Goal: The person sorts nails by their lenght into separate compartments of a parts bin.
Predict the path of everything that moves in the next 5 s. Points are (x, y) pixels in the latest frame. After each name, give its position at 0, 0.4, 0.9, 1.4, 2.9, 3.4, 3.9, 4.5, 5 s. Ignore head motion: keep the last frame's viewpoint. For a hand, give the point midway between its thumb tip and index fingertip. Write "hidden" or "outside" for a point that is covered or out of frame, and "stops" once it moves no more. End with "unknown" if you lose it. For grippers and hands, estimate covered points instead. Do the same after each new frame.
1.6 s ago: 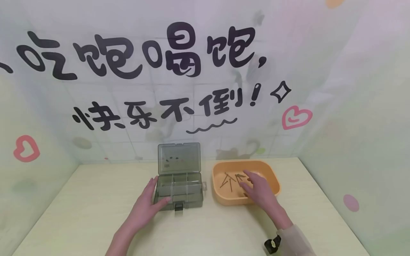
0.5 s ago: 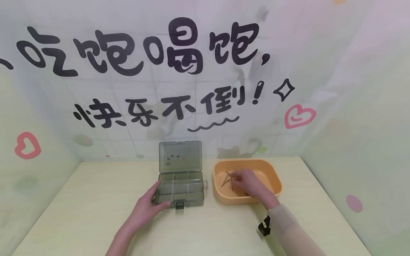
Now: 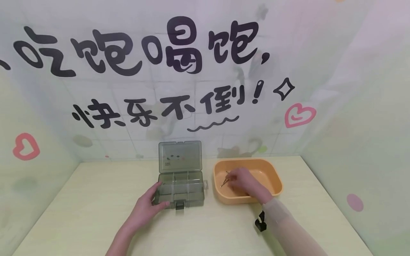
long dark nail: (225, 183) (225, 183) (225, 183) (224, 185) (222, 179) (223, 177) (224, 175) (225, 170) (211, 173)
right hand: (221, 182) (221, 182) (221, 182) (221, 183) (220, 181) (221, 179) (222, 176) (219, 171) (208, 175)

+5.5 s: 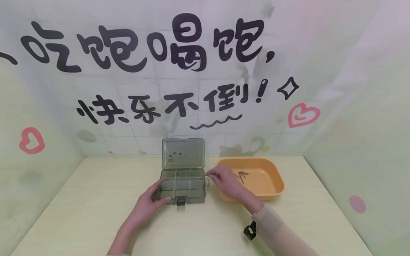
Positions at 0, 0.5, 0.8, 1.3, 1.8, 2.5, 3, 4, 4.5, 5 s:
long dark nail: (206, 176) (201, 181) (198, 182) (195, 196) stops
right hand: (202, 176) (195, 181) (194, 182) (194, 182) (203, 173) (220, 169) (223, 170) (223, 173) stops

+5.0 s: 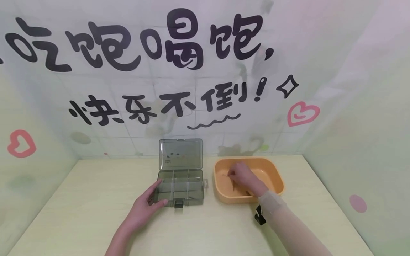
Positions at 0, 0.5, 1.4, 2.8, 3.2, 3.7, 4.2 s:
long dark nail: (227, 176) (227, 176) (230, 169) (223, 168) (214, 170) (206, 175) (199, 178)
right hand: (223, 176) (224, 177) (225, 170) (216, 168) (209, 172) (201, 176) (195, 181)

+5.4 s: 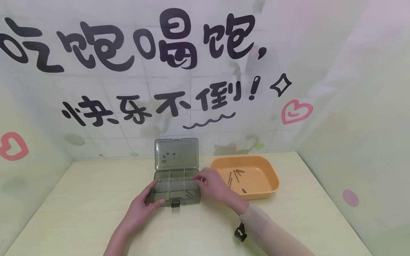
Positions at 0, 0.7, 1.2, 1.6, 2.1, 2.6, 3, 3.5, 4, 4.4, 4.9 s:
right hand: (189, 180) (196, 171) (210, 162) (219, 166) (221, 174) (224, 179) (226, 179) (223, 183) (224, 184) (224, 184) (224, 179)

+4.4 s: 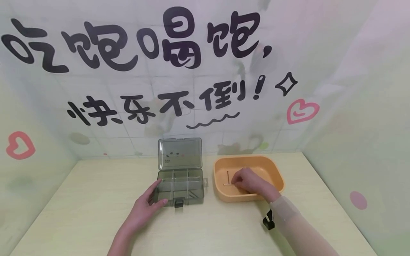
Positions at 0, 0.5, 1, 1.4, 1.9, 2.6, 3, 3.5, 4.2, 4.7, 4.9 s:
long dark nail: (228, 185) (231, 178) (228, 172) (226, 170) (217, 174) (205, 180) (200, 180) (198, 182) (195, 191) (193, 194) (193, 194)
right hand: (228, 185) (228, 180) (227, 174) (226, 173) (217, 177) (205, 180) (200, 180) (197, 182) (192, 184) stops

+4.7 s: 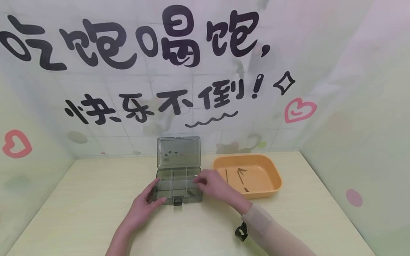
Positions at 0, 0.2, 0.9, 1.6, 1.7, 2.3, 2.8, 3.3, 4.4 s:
right hand: (190, 184) (191, 183) (211, 172) (221, 169) (221, 169) (220, 171) (221, 173) (222, 173) (219, 174)

